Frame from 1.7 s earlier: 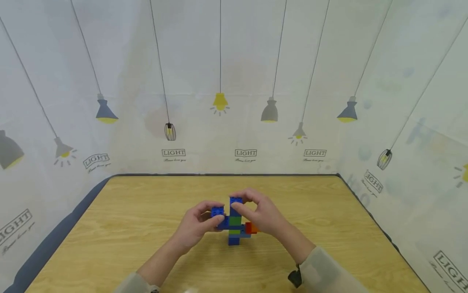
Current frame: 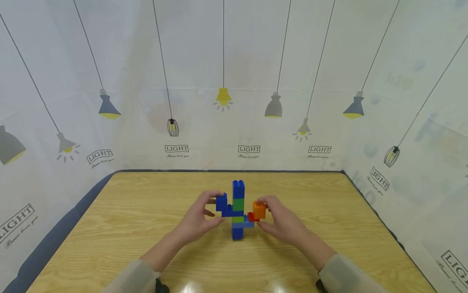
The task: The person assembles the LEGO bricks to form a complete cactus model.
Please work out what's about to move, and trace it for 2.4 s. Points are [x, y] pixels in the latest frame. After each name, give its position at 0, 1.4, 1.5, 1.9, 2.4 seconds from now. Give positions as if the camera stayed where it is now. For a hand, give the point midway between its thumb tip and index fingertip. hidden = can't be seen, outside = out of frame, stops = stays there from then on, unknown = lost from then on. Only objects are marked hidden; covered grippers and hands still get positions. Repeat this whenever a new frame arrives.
multicolored LEGO cactus model: [238, 212] [240, 203] [240, 203] [241, 204] [242, 206]
left hand: [225, 203] [229, 191] [229, 191] [230, 193] [231, 195]
right hand: [258, 210] [257, 199] stops

